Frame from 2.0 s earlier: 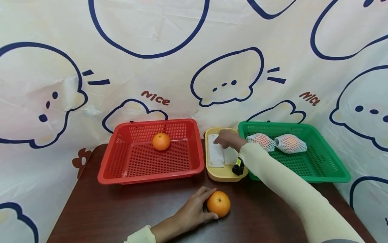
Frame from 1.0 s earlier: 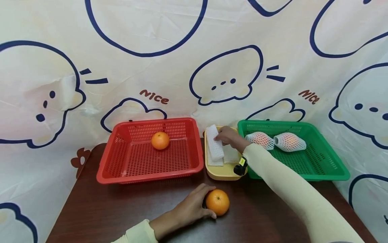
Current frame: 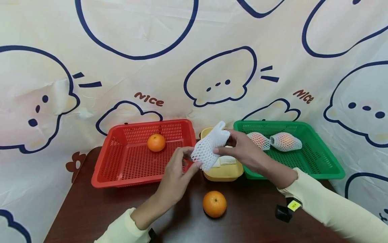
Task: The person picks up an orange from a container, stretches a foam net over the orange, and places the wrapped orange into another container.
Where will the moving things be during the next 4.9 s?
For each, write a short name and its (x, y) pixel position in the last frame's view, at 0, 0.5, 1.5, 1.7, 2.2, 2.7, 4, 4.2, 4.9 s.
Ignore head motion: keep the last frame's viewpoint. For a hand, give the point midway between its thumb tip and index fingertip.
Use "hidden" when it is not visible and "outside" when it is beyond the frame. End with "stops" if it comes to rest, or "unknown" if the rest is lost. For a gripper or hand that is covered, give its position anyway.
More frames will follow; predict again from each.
white foam net: (209, 147) (210, 160) (206, 167) (207, 167) (203, 168) (202, 169) (210, 161) (210, 164) (208, 180)
left hand: (195, 157) (198, 153) (198, 157) (200, 159) (195, 158) (200, 163) (187, 153) (187, 153) (190, 168)
right hand: (210, 143) (209, 157) (204, 166) (206, 170) (205, 163) (205, 163) (209, 163) stops

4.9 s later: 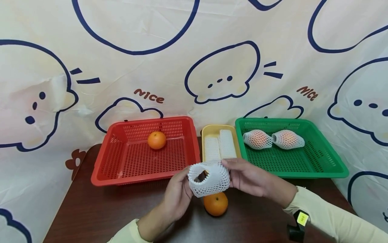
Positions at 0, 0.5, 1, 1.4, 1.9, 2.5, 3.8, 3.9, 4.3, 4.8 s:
orange: (216, 202) (216, 202) (216, 202) (216, 202) (216, 202) (214, 193) (214, 191) (214, 191) (213, 190) (210, 190)
white foam net: (209, 180) (216, 197) (216, 203) (216, 203) (216, 203) (214, 196) (214, 193) (214, 193) (213, 192) (210, 192)
left hand: (191, 167) (199, 186) (199, 193) (199, 192) (199, 193) (198, 184) (201, 182) stops
right hand: (213, 164) (217, 184) (218, 188) (219, 187) (219, 188) (217, 180) (213, 180) (213, 180) (212, 178) (215, 181)

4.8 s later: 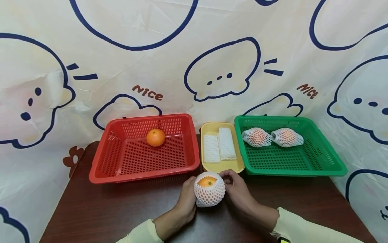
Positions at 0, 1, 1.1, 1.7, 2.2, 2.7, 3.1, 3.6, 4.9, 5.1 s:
orange: (209, 188) (210, 184) (211, 180) (210, 177) (216, 178) (249, 148) (261, 146) (261, 153) stops
white foam net: (209, 190) (210, 187) (211, 185) (210, 181) (216, 182) (249, 150) (259, 146) (260, 153) stops
left hand: (199, 177) (195, 179) (194, 176) (201, 173) (206, 175) (222, 174) (246, 172) (258, 170) (256, 170) (255, 173)
right hand: (215, 179) (206, 181) (208, 177) (208, 173) (214, 176) (247, 146) (257, 145) (256, 153) stops

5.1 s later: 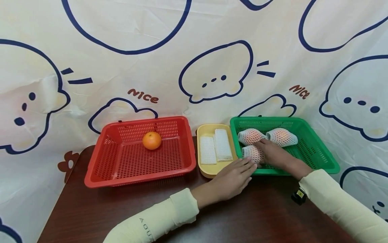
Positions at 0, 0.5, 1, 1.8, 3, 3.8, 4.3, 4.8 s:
orange: (152, 140) (152, 140) (152, 140) (151, 141) (154, 134) (187, 149) (200, 154) (206, 163)
left hand: (250, 173) (193, 177) (113, 169) (107, 177) (113, 170) (179, 148) (194, 153) (201, 163)
right hand: (251, 153) (240, 143) (171, 128) (146, 141) (146, 134) (180, 145) (195, 152) (203, 162)

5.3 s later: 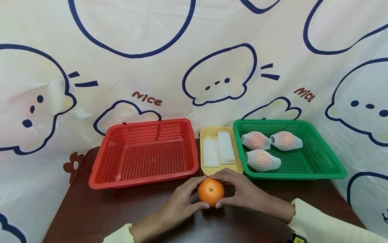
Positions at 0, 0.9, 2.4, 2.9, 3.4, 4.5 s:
orange: (211, 192) (213, 211) stops
white foam net: (226, 147) (226, 147) (223, 150) (220, 148) (222, 146) (213, 141)
left hand: (206, 192) (209, 208) (207, 209) (207, 208) (207, 208) (205, 199)
right hand: (207, 192) (211, 208) (217, 147) (220, 144) (219, 138) (213, 133)

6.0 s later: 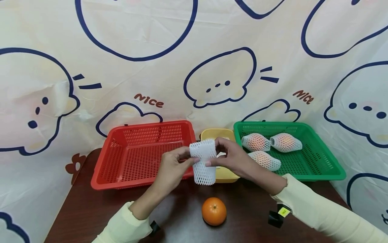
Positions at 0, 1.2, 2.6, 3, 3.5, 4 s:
white foam net: (204, 162) (208, 171) (207, 153) (205, 148) (206, 164) (213, 174)
left hand: (195, 155) (201, 164) (195, 163) (189, 151) (195, 160) (191, 159)
right hand: (203, 156) (205, 177) (204, 157) (206, 153) (213, 148) (213, 165)

